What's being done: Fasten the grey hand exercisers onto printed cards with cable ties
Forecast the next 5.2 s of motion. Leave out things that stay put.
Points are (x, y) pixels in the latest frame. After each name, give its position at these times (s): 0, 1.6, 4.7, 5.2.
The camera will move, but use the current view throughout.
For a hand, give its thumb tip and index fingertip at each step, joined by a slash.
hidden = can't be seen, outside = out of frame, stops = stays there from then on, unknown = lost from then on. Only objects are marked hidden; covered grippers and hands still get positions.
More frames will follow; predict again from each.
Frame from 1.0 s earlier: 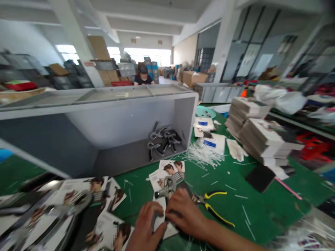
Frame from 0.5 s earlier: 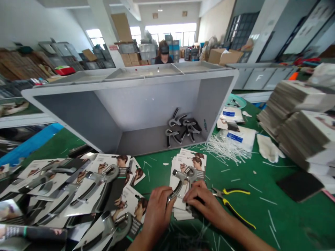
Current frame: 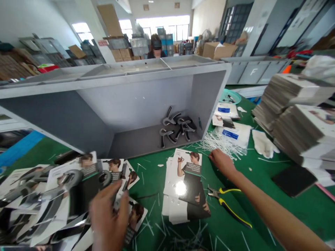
printed backing card: (186, 183) (180, 172) (169, 205) (168, 205)
white cable tie: hidden (187, 192) (170, 200) (168, 203)
left hand: (127, 192)/(122, 180) (168, 182)/(164, 186) (161, 213)/(167, 205) (159, 218)/(162, 215)
right hand: (210, 157)/(211, 158) (185, 189)/(187, 195) (172, 202)/(167, 201) (174, 204)/(167, 204)

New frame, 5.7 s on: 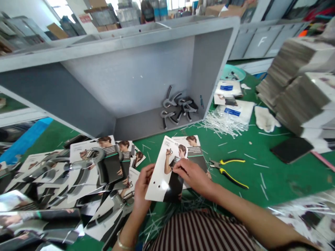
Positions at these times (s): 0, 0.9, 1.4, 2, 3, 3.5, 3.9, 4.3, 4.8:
printed backing card: (169, 171) (181, 163) (181, 162) (195, 174) (195, 176) (190, 179) (187, 186) (189, 191) (190, 199)
white cable tie: hidden hidden (214, 148) (207, 141) (191, 144) (184, 151) (179, 158) (179, 170) (175, 174)
left hand: (158, 172)/(157, 166) (167, 169)/(164, 162) (164, 166)/(163, 162) (176, 163)/(178, 159) (174, 161)/(175, 160) (168, 182)/(176, 181) (172, 171)/(177, 173) (170, 174)/(170, 166) (175, 176)/(177, 179)
right hand: (176, 170)/(176, 172) (204, 148)/(205, 150) (215, 146)/(210, 146) (204, 144)/(204, 144) (185, 151)/(186, 152) (182, 154)/(183, 156) (179, 160)/(179, 161) (177, 178)/(177, 169) (177, 183)/(179, 182)

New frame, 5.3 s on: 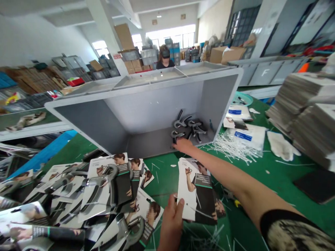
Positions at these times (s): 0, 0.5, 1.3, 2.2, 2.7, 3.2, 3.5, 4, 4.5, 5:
grey hand exerciser: (177, 137) (195, 147) (199, 188) (197, 186) (197, 186) (196, 186) (197, 189) stops
left hand: (184, 197)/(184, 196) (173, 182)/(168, 167) (196, 180)/(198, 179) (196, 181)/(197, 181) (196, 182)/(198, 183) (205, 208)/(206, 211) (204, 217)/(192, 200) (185, 211)/(185, 208) (190, 207)/(193, 206) (191, 208)/(194, 206)
right hand: (173, 144)/(176, 144) (205, 151)/(201, 160) (200, 194)/(199, 196) (198, 190)/(198, 194) (198, 186)/(198, 190) (198, 185)/(196, 178) (204, 192)/(202, 190) (198, 212)/(197, 216) (196, 207)/(198, 208) (198, 205)/(203, 211)

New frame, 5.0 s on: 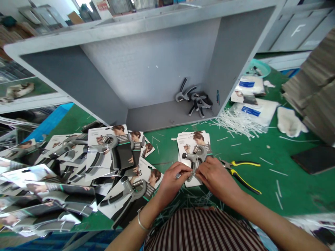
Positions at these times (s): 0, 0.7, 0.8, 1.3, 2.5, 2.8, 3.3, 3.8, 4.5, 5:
printed backing card: (195, 161) (195, 161) (195, 161) (196, 159) (192, 158) (190, 156) (190, 157) (192, 150) (193, 151) (186, 152)
grey hand exerciser: (196, 158) (196, 158) (196, 158) (197, 157) (194, 159) (194, 156) (193, 156) (190, 149) (192, 147) (185, 151)
yellow and black cutting pliers: (237, 170) (237, 170) (237, 170) (237, 170) (232, 178) (218, 178) (210, 172) (211, 183) (200, 182) (200, 196)
left hand: (190, 174)/(192, 172) (191, 173)/(192, 173) (190, 173)/(193, 173) (189, 176)/(190, 180) (184, 166)/(178, 161) (184, 163)/(179, 155) (184, 163)/(178, 154) (180, 155)/(180, 151) (182, 157)/(184, 155) (177, 157)/(172, 154)
right hand: (196, 172)/(201, 177) (194, 172)/(198, 176) (193, 172)/(196, 175) (193, 177)/(194, 179) (242, 188)/(225, 180) (226, 185)/(210, 178) (213, 176)/(209, 182) (214, 194)/(203, 187) (204, 189)/(196, 194) (201, 208)/(194, 200)

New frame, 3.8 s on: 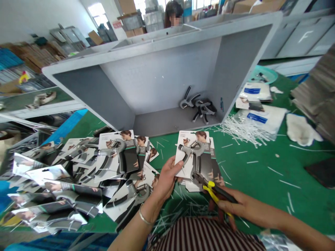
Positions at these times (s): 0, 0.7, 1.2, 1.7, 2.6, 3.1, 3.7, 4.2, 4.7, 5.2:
printed backing card: (195, 157) (196, 158) (189, 159) (154, 178) (160, 182) stops
grey hand exerciser: (194, 155) (195, 153) (189, 157) (154, 179) (160, 182) stops
yellow and black cutting pliers: (215, 191) (203, 190) (203, 204) (247, 180) stops
printed backing card: hidden hidden hidden (201, 163) (201, 163) (201, 158) (206, 164) (211, 170) (208, 165) (203, 220)
white cable tie: hidden hidden hidden hidden (228, 146) (237, 142) (227, 180) (244, 178) (231, 190) (225, 184)
left hand: (183, 161)/(183, 157) (184, 163)/(187, 161) (180, 163)/(176, 160) (141, 180)/(134, 166) (187, 161)/(183, 163) (184, 159)/(182, 158) unknown
right hand: (217, 203)/(205, 195) (207, 197)/(198, 201) (204, 217)/(196, 208) (247, 176)/(244, 161) (233, 140)/(232, 145) (237, 138)/(236, 141) (215, 194)/(205, 184) (229, 194)/(225, 195) (228, 198)/(226, 203) (213, 188)/(210, 187)

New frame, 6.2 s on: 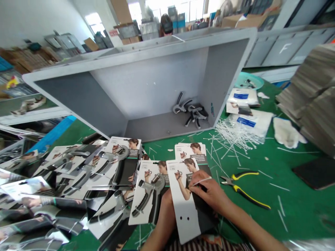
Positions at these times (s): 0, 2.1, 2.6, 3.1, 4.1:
printed backing card: (191, 197) (182, 190) (180, 190) (179, 185) (187, 176)
white cable tie: (200, 181) (185, 183) (183, 184) (187, 184) hidden
right hand: (191, 187)/(191, 188) (193, 182)/(186, 184) (193, 185)/(184, 186) (186, 184)/(188, 186) (226, 161)/(226, 163)

